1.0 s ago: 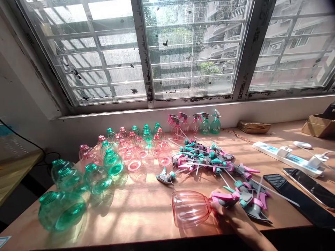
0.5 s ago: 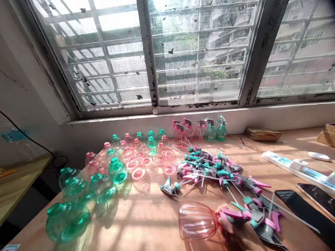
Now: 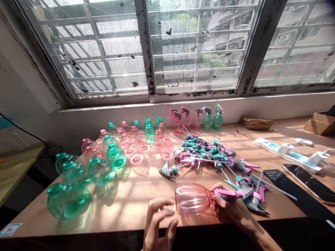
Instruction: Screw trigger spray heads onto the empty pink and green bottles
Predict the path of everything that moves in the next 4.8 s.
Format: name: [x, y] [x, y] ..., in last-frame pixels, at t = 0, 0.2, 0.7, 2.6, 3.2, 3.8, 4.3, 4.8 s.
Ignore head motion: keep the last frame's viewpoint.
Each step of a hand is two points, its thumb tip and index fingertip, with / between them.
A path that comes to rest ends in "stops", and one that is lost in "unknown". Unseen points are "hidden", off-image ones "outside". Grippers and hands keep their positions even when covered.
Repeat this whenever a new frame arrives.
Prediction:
left hand: [173, 222]/[176, 213] [181, 209]/[170, 181] [184, 215]/[176, 177] [188, 212]/[173, 174] [187, 209]/[171, 174] [188, 210]/[172, 173] [186, 211]/[175, 179] [188, 213]/[172, 175]

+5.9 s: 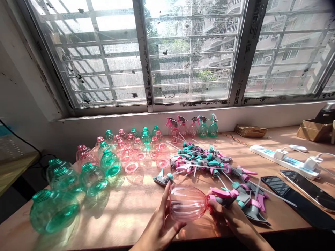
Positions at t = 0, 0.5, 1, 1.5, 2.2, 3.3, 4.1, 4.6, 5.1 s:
right hand: [208, 199]/[208, 206] [209, 199]/[209, 205] [208, 199]/[212, 209] [208, 199]/[211, 212] [209, 198]/[209, 210] [207, 199]/[210, 216] stops

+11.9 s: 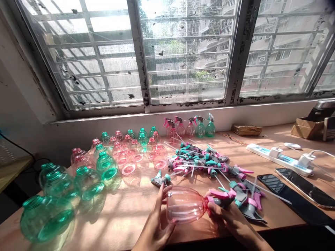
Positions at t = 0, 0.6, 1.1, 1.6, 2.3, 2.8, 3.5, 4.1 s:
left hand: [172, 218]/[162, 185] [174, 220]/[166, 187] [176, 220]/[166, 185] [175, 217]/[165, 184] [180, 227]/[165, 186] [180, 224]/[167, 184] unknown

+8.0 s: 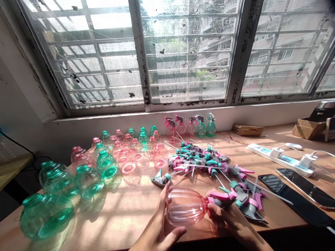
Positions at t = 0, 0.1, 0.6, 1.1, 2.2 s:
left hand: [180, 227]/[167, 185] [180, 227]/[166, 185] [181, 231]/[166, 185] [179, 225]/[165, 185] [180, 217]/[165, 183]

